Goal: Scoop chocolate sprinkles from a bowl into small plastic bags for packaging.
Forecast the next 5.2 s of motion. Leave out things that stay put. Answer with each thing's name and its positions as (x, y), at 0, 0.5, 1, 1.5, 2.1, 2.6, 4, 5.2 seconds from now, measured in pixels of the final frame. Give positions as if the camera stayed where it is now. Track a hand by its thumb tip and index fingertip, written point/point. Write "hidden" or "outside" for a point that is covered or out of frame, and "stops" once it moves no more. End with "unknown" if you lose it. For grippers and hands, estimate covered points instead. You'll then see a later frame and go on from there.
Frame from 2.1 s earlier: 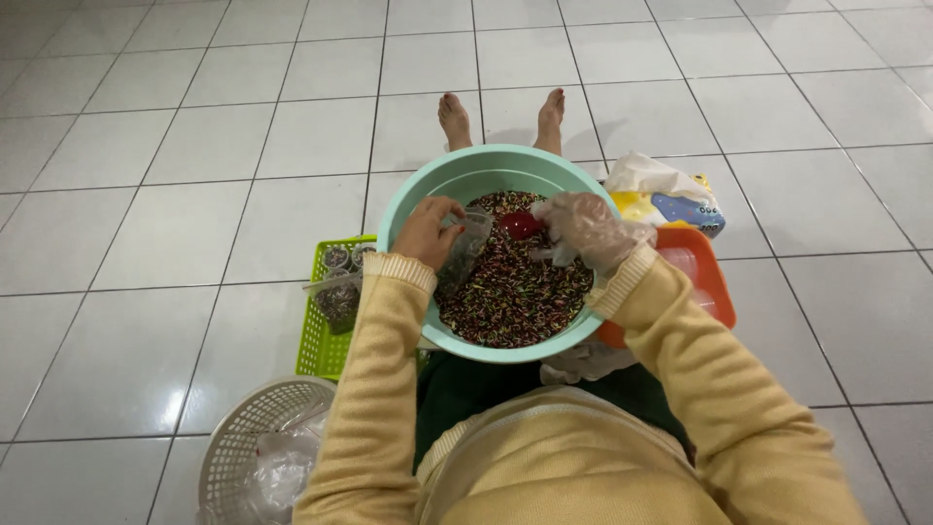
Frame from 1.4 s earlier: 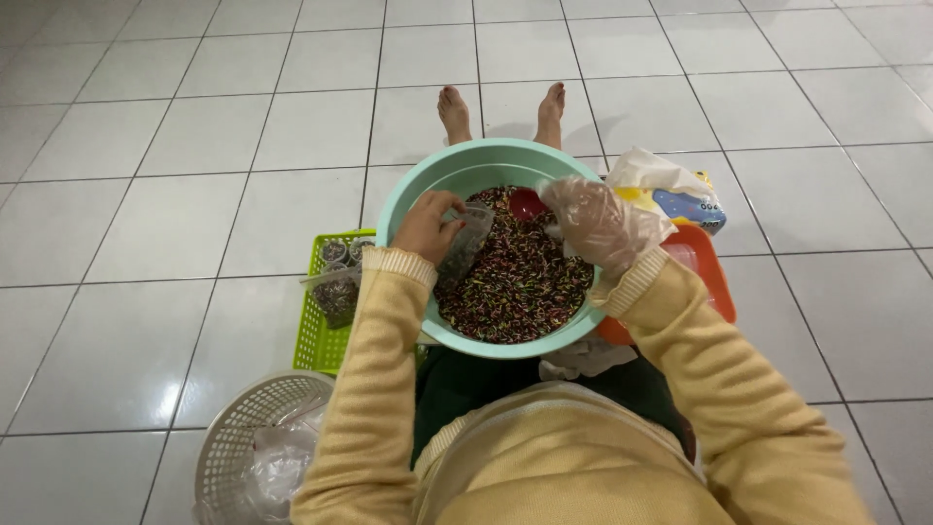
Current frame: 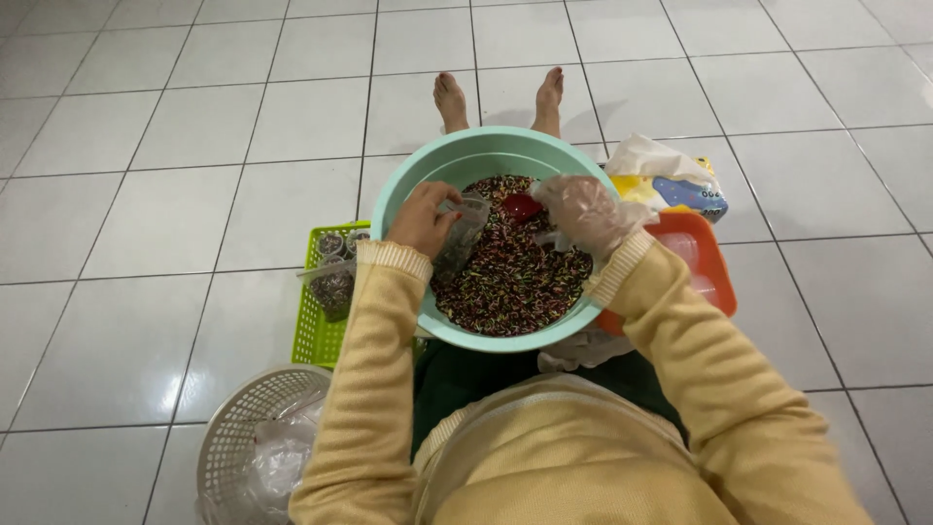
red plastic scoop: (523, 207) (493, 181) (524, 209) (493, 176) (521, 208) (494, 178) (508, 184) (539, 186)
right hand: (531, 170)/(524, 172) (546, 190)/(542, 196) (542, 194)/(539, 202) (551, 178)/(531, 173) (541, 189)/(542, 201) (550, 207)/(545, 212) (548, 179)/(530, 181) (539, 173)/(525, 178)

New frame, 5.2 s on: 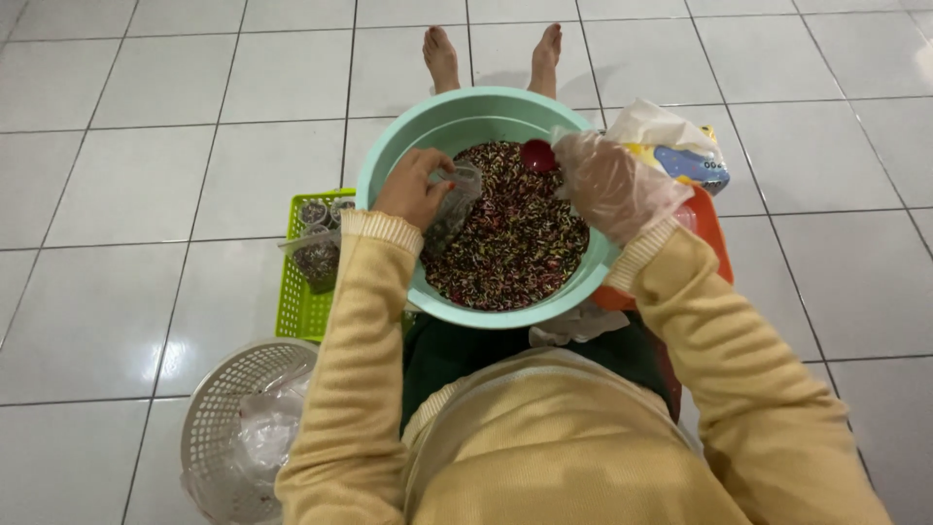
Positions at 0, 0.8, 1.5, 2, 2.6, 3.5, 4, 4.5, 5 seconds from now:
red plastic scoop: (539, 155) (490, 146) (526, 158) (497, 138) (522, 160) (517, 165) (492, 149) (513, 170) (496, 141)
right hand: (540, 139)/(524, 144) (519, 133)/(507, 140) (558, 136)/(551, 143) (539, 111)/(564, 56) (544, 141)/(540, 151) (537, 184)/(538, 154) (537, 143)/(523, 146) (534, 160)/(531, 170) (544, 145)/(534, 142)

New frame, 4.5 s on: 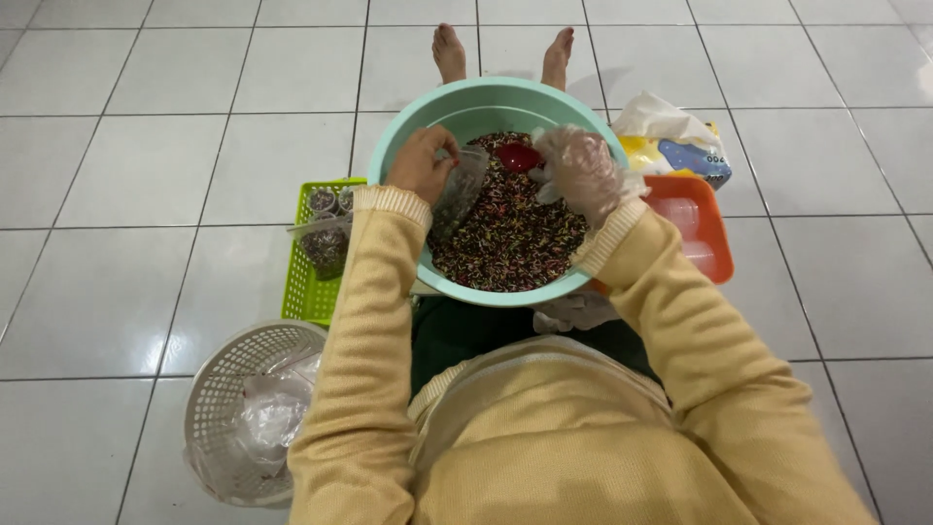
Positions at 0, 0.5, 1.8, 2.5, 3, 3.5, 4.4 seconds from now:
red plastic scoop: (519, 156) (503, 129) (493, 135) (508, 153) (502, 152) (511, 157) (511, 161)
left hand: (454, 165)/(455, 156) (455, 166)/(454, 153) (452, 163)/(453, 154) (442, 149)/(450, 151) (441, 158)/(440, 165) stops
right hand: (540, 146)/(537, 157) (550, 133)/(540, 130) (537, 124)/(527, 133) (542, 205)/(541, 187) (538, 152)/(535, 131) (565, 156)/(537, 147) (539, 146)/(533, 148)

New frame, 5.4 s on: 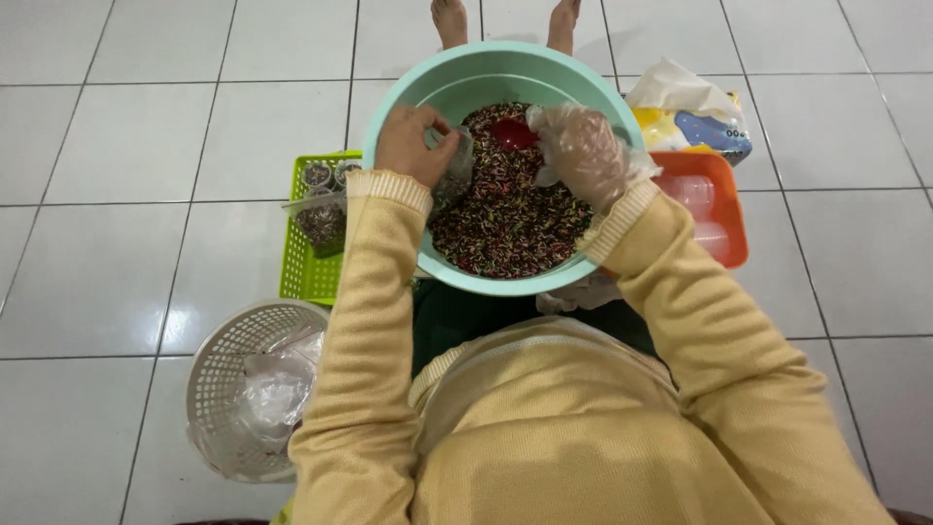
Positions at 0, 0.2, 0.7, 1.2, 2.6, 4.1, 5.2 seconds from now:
red plastic scoop: (513, 134) (515, 129) (483, 104) (522, 108) (512, 122) (519, 132) (522, 135)
left hand: (452, 137)/(445, 137) (445, 147)/(445, 131) (432, 138)/(428, 127) (440, 134)/(444, 138) (438, 138)/(441, 137) stops
right hand: (534, 140)/(535, 128) (547, 108)/(538, 118) (536, 114)/(541, 93) (553, 115)/(554, 103) (535, 130)/(539, 104) (549, 127)/(544, 114) (547, 117)/(544, 122)

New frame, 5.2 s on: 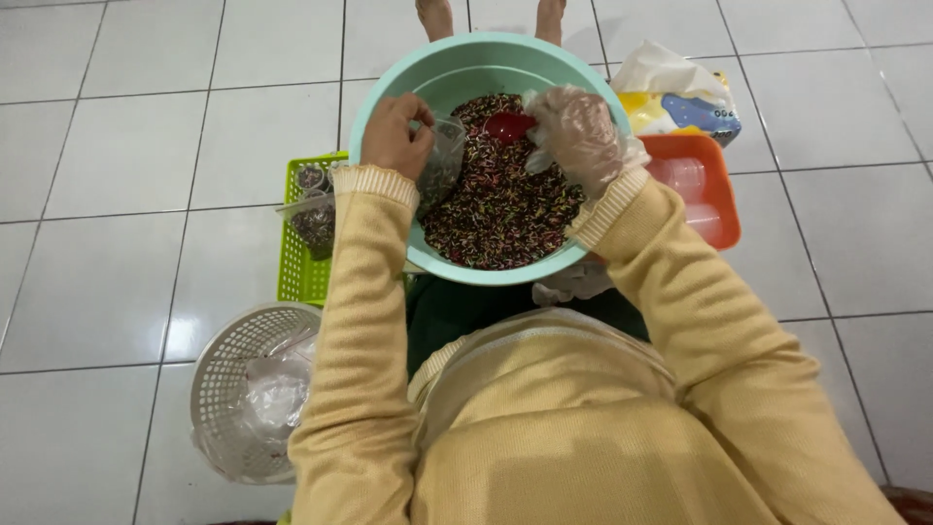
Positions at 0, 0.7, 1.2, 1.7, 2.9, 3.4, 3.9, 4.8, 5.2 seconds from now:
red plastic scoop: (509, 127) (465, 91) (497, 128) (476, 99) (482, 95) (497, 86) (502, 126) (494, 114) (475, 84)
right hand: (533, 108)/(530, 112) (516, 90)/(502, 92) (522, 101)/(512, 112) (520, 98)/(509, 90) (526, 86)/(514, 86) (548, 73)/(535, 73) (520, 108)/(506, 110) (516, 72)/(519, 83) (534, 58)/(526, 57)

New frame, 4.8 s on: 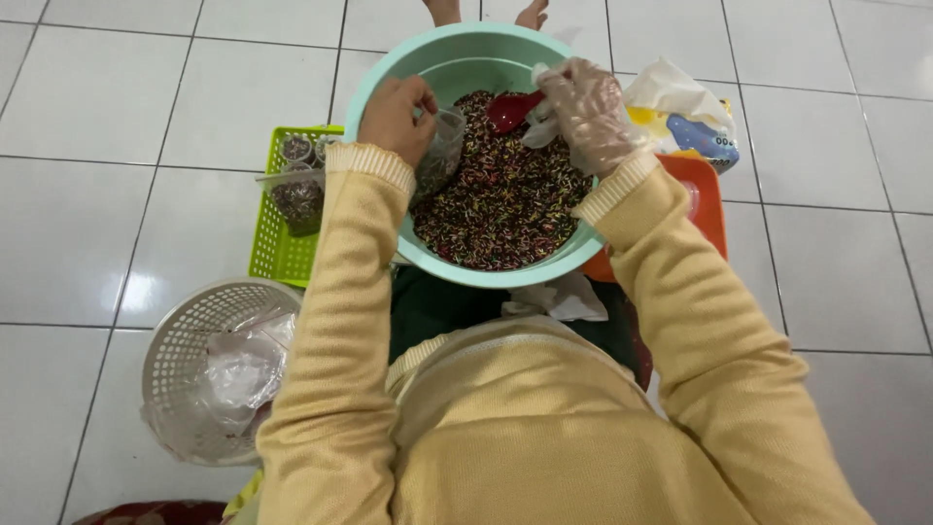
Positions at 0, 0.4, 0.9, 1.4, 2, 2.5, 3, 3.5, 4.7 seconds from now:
red plastic scoop: (512, 111) (500, 77) (502, 113) (497, 91) (504, 108) (511, 101) (500, 90) (513, 113) (509, 105)
right hand: (541, 70)/(542, 82) (566, 60)/(557, 57) (520, 87)/(524, 90) (546, 82)/(542, 74) (532, 82)/(526, 93) (545, 78)/(540, 82) (535, 79)/(529, 78) (546, 91)/(540, 96) (549, 86)/(538, 94)

